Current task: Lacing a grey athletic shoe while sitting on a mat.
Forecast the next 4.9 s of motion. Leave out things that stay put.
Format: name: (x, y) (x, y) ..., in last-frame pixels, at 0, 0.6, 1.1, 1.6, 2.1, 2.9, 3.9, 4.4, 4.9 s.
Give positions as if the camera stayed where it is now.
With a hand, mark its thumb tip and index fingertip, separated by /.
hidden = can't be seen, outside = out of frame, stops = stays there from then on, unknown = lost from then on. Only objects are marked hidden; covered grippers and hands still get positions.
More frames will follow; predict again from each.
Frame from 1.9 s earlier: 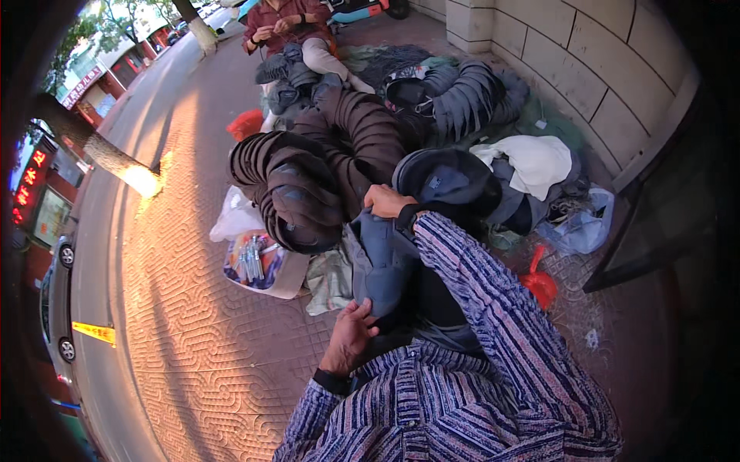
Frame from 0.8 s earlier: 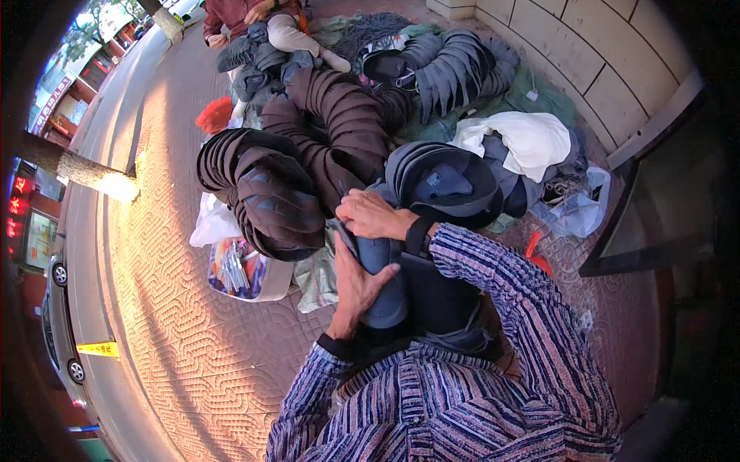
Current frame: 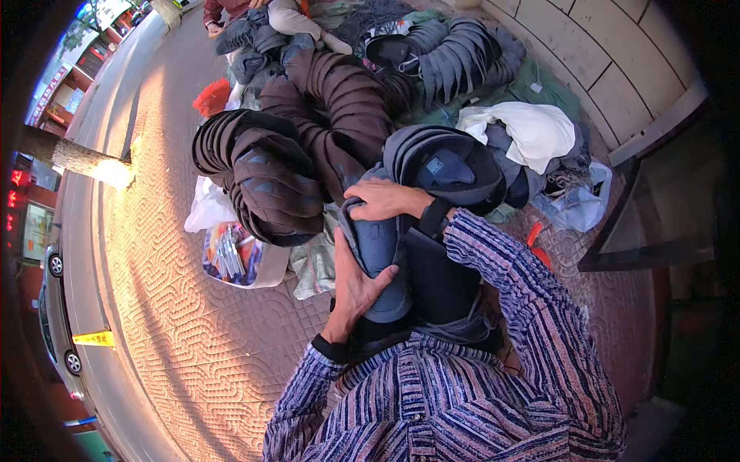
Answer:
grey shoelace: hidden hidden (528, 273) (503, 348) (438, 343) (383, 266) (375, 267) (380, 270) (428, 273)
left hand: (391, 267)/(338, 223) (382, 267)/(337, 220) (489, 322)/(504, 324) (330, 387)/(347, 403) (181, 336)/(183, 329) (372, 295)/(374, 285) (374, 266)/(366, 263) (363, 272)/(361, 263) (122, 305)/(124, 306)
right hand: (355, 213)/(351, 203) (443, 334)/(448, 328) (611, 189)/(597, 165) (702, 247)/(700, 248) (633, 273)/(633, 271) (398, 267)/(401, 265) (388, 274)/(390, 271) (393, 280)/(394, 264) (544, 278)/(538, 272)

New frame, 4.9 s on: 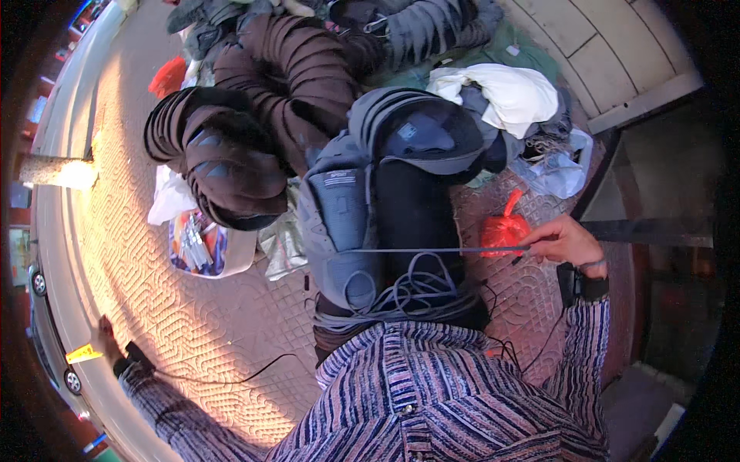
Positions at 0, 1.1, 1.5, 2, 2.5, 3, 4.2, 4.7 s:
grey shoelace: (405, 251) (458, 244) (365, 248) (366, 247) (369, 245) (369, 251) (333, 245) (333, 252)
left hand: (99, 318)/(102, 318) (168, 261)/(167, 252) (262, 238)/(270, 223) (348, 246)/(352, 237) (356, 241)/(364, 241) (356, 243)/(358, 242) (315, 249)/(324, 242) (329, 258)/(323, 257)
right hand: (531, 256)/(524, 249) (597, 214)/(590, 211) (407, 203)/(398, 192) (382, 254)/(383, 251) (379, 250)/(381, 251) (386, 262)/(387, 245) (336, 220)/(338, 218) (339, 241)/(333, 237)

